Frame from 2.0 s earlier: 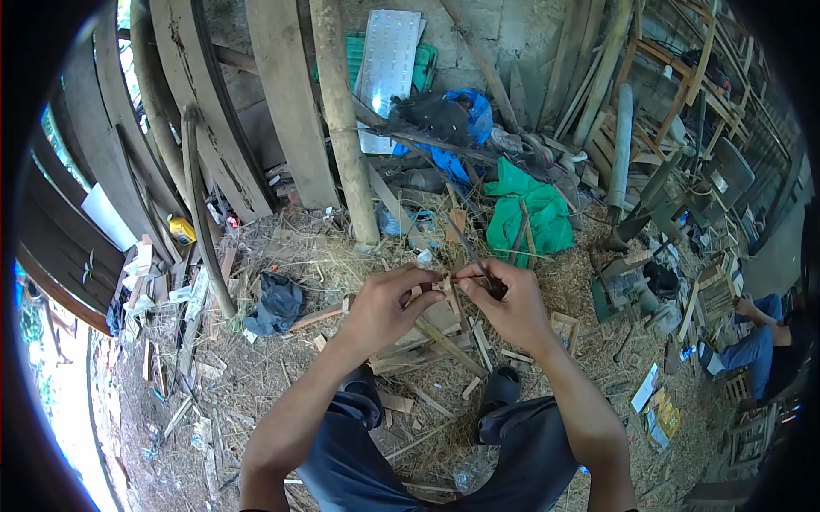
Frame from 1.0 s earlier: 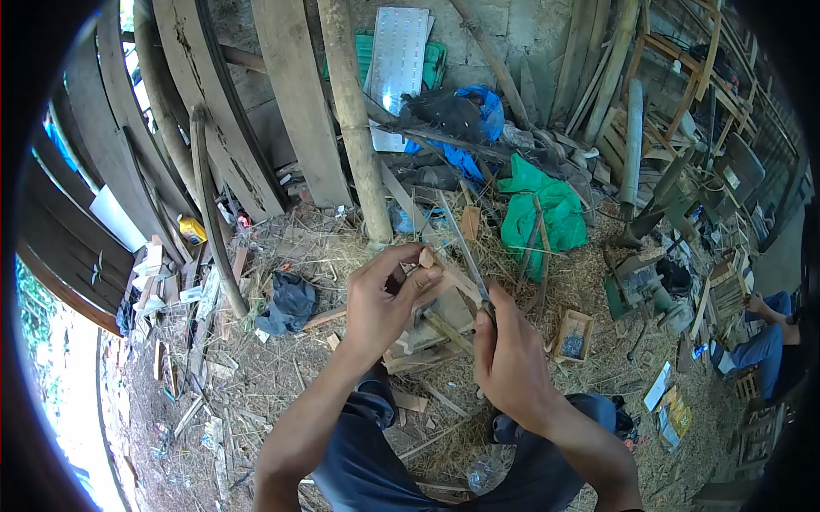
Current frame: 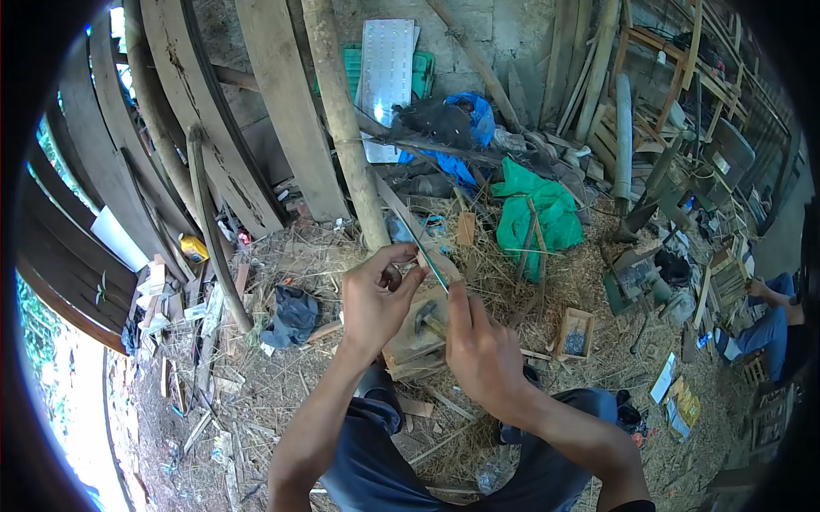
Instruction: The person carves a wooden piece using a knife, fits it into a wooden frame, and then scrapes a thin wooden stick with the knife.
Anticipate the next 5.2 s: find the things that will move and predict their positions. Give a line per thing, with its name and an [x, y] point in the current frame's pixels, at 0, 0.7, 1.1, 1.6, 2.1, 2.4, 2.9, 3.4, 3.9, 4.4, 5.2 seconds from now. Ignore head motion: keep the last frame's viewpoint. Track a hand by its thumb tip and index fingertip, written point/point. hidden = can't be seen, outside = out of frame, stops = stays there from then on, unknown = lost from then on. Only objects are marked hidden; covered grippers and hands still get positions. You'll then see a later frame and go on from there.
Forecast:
knife with dark handle: [438, 276] [455, 286] [452, 273] [496, 250] [499, 248] [476, 269] [472, 258] [470, 258] [495, 268] [525, 233] [515, 287]
H-shaped wooden frame: [427, 270] [437, 270] [436, 265] [431, 302] [435, 300] [432, 293] [430, 294] [441, 296] [429, 297] [424, 284] [419, 281]
left hand: [422, 270]/[410, 248] [430, 272]/[420, 251] [435, 273]/[425, 252] [435, 277]/[436, 263] [472, 287]/[452, 270] [447, 282]/[438, 257] [433, 302]/[441, 257] [435, 302]/[450, 261] [426, 298]/[452, 264] [460, 321]/[463, 270] [466, 323]/[472, 272]
right hand: [461, 325]/[460, 290] [472, 331]/[476, 299] [474, 322]/[474, 286] [483, 302]/[494, 285] [478, 286]/[479, 287] [499, 294]/[502, 272] [507, 281]/[504, 259] [501, 281]/[499, 258] [518, 281]/[518, 263] [498, 271]/[497, 264] [498, 276]/[504, 265]

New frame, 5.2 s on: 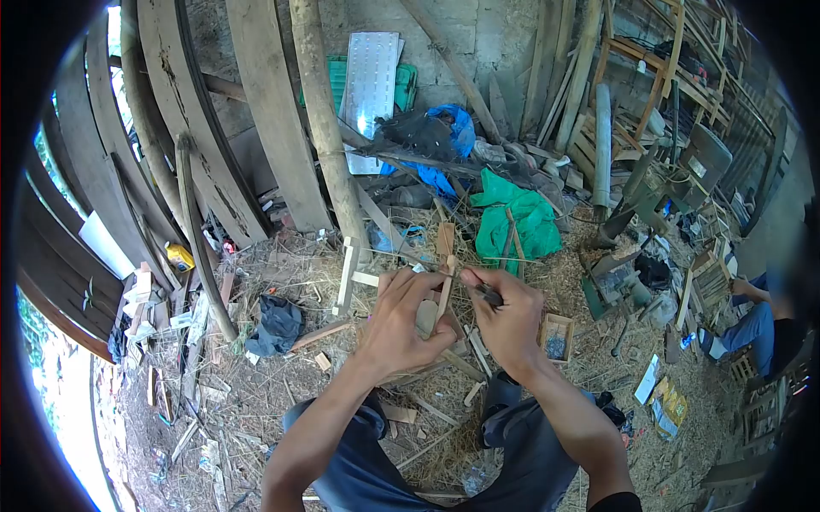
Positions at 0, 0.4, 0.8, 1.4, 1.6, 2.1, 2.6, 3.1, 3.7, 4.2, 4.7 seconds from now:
knife with dark handle: [484, 289] [509, 235] [512, 240] [451, 293] [454, 293] [465, 289] [538, 236] [455, 292] [499, 273] [521, 244] [478, 307]
H-shaped wooden frame: [395, 284] [409, 283] [419, 286] [429, 290] [434, 295] [444, 307] [435, 319] [440, 313] [436, 306] [455, 319] [433, 303]
left hand: [440, 324]/[444, 276] [433, 322]/[436, 278] [434, 316]/[440, 281] [445, 308]/[445, 290] [453, 314]/[453, 295] [461, 307]/[467, 300] [438, 307]/[449, 298] [452, 311]/[457, 299] [450, 309]/[454, 298] [466, 344]/[468, 320] [448, 327]/[443, 299]
right hand: [468, 278]/[474, 269] [481, 271]/[479, 263] [466, 282]/[463, 274] [476, 301]/[481, 295] [484, 288]/[487, 285] [500, 274]/[500, 277] [549, 260]/[551, 267] [489, 282]/[490, 284] [523, 274]/[524, 276] [540, 258]/[543, 259] [513, 292]/[516, 294]

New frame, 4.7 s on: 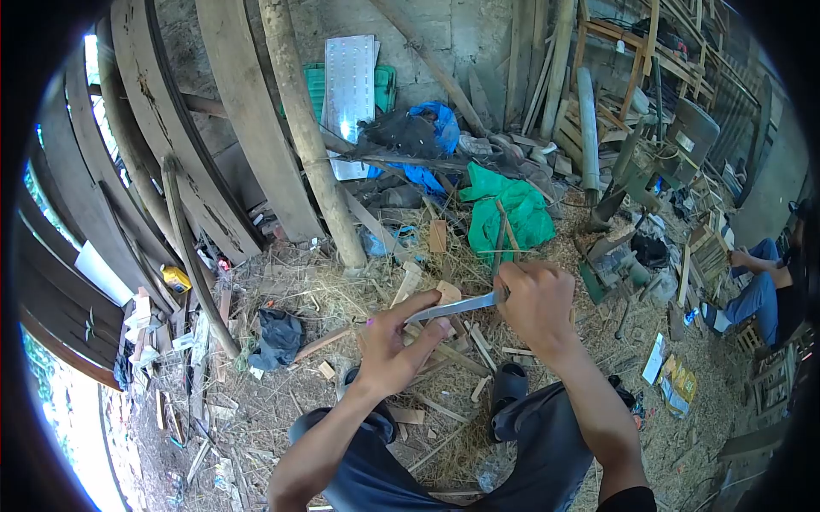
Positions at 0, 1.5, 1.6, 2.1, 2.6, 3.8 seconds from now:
knife with dark handle: [471, 303] [457, 290] [461, 300] [510, 259] [515, 265] [491, 276]
H-shaped wooden frame: [425, 303] [429, 305] [422, 305] [415, 297] [413, 270] [416, 291]
left hand: [442, 326]/[435, 298] [442, 327]/[439, 304] [439, 326]/[436, 304] [451, 328]/[440, 286] [436, 311]/[418, 283] [424, 288]/[425, 276]
right hand: [506, 285]/[509, 287] [474, 304]/[476, 319] [479, 311]/[482, 326] [490, 286]/[484, 293] [476, 296]/[470, 287] [465, 301]/[463, 296]

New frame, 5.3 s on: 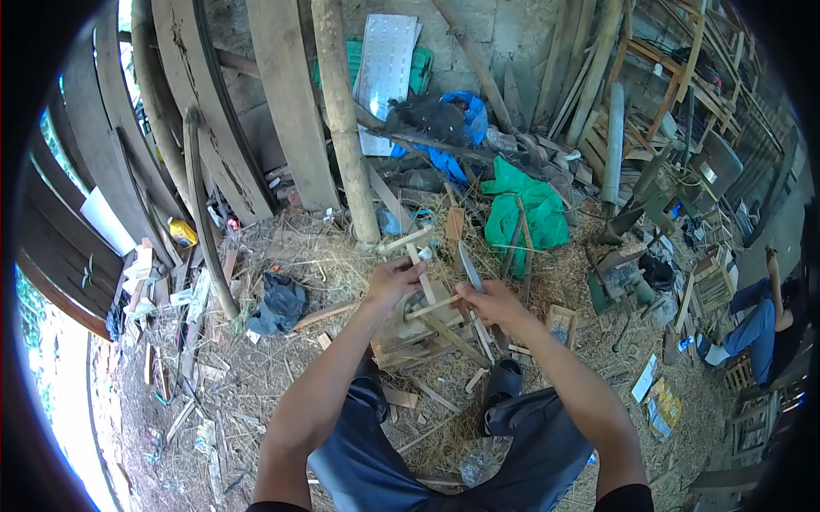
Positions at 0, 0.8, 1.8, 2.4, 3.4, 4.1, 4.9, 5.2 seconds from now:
knife with dark handle: [475, 282] hidden hidden [496, 355] [485, 258] [464, 284] [448, 284] [456, 284]
H-shaped wooden frame: [422, 274] [370, 303] [414, 319] stops
hammer with wooden handle: [450, 335] [441, 315] [518, 309] [485, 338] stops
thin wooden stick: hidden hidden hidden [464, 390] [459, 280] [455, 282] [446, 293] hidden
left hand: [423, 265]/[424, 263] [371, 293]/[367, 295] [479, 306]/[477, 299] [458, 412]/[461, 407] [453, 266]/[450, 255] [450, 286]/[450, 281] [443, 293]/[442, 287] [450, 255]/[453, 242]
right hand: [459, 285]/[457, 299] [461, 339]/[471, 327] [521, 324]/[532, 325] [491, 358]/[487, 358] [482, 280]/[477, 276] [464, 297]/[471, 302] [463, 313]/[465, 308] [464, 308]/[469, 308]

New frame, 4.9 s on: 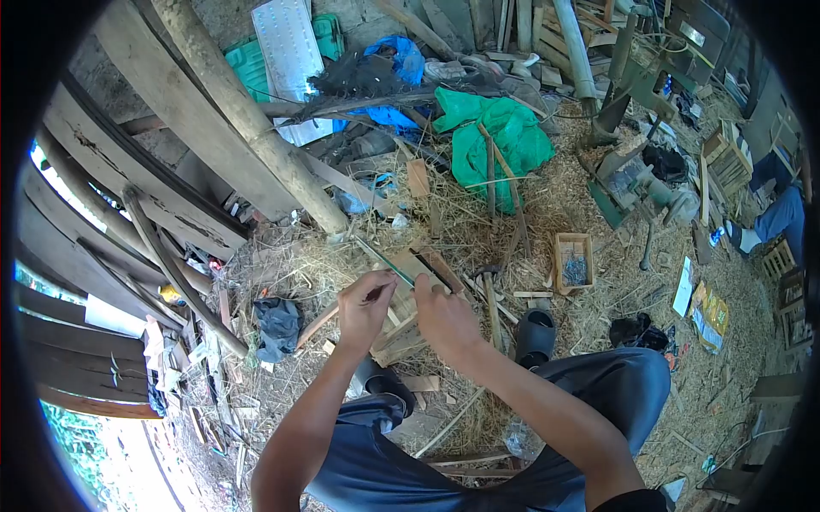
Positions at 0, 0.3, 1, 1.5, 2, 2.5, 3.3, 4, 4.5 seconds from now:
knife with dark handle: [397, 271] [406, 269] hidden hidden hidden hidden hidden [509, 245] [438, 285]
thin wooden stick: [398, 283] hidden hidden hidden [421, 276] [440, 280] [422, 272] [439, 323] [398, 346]
left hand: [394, 285]/[390, 278] [365, 249]/[361, 231] [454, 203]/[442, 136] [412, 245]/[406, 225] [410, 267]/[409, 266] [430, 265]/[427, 260] [393, 247]/[387, 242] [380, 277]/[388, 271] [342, 261]/[350, 253]
right hand: [427, 300]/[428, 293] [425, 295]/[432, 292] [415, 290]/[423, 278] [431, 296]/[437, 290] [442, 306]/[444, 293] [452, 307]/[452, 293] [469, 296]/[475, 276] [529, 341]/[445, 292] [442, 387]/[390, 332]

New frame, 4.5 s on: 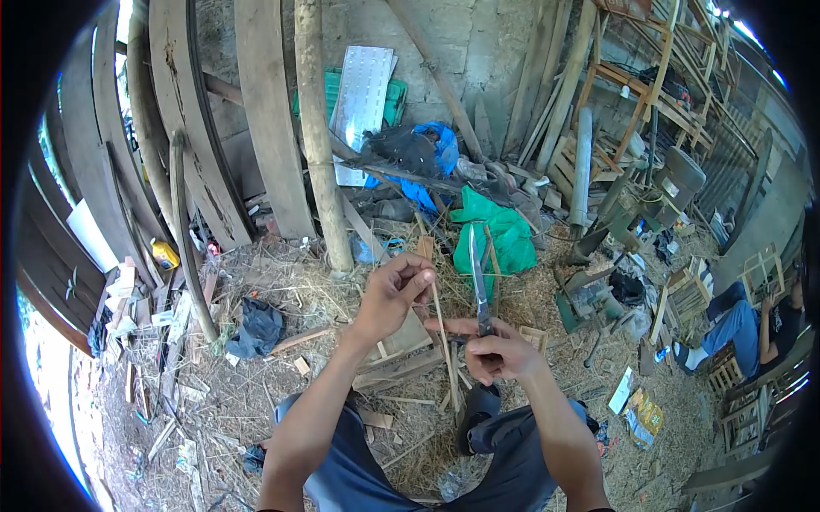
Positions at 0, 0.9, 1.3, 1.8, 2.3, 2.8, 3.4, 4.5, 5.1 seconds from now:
knife with dark handle: [480, 297] [506, 272] [512, 281] [549, 279] [515, 298] [472, 315] [460, 322] [468, 317] [473, 313]
thin wooden stick: [442, 330] [477, 293] [485, 284] [502, 294] [492, 285] [490, 284] [489, 286] [491, 288] [486, 293]
left hand: [431, 273]/[431, 272] [469, 334]/[469, 330] [466, 324]/[479, 323] [469, 330]/[480, 325] [471, 328]/[478, 327] [471, 321]/[477, 325] [467, 324]/[476, 334] [470, 330]/[475, 338] [459, 330]/[460, 338]
right hand: [473, 347]/[438, 323] [485, 297]/[472, 300] [502, 283]/[501, 270] [501, 296]/[494, 299] [496, 302]/[496, 306] [492, 309]/[494, 305] [478, 324]/[478, 318] [488, 311]/[491, 314] [493, 314]/[495, 314]

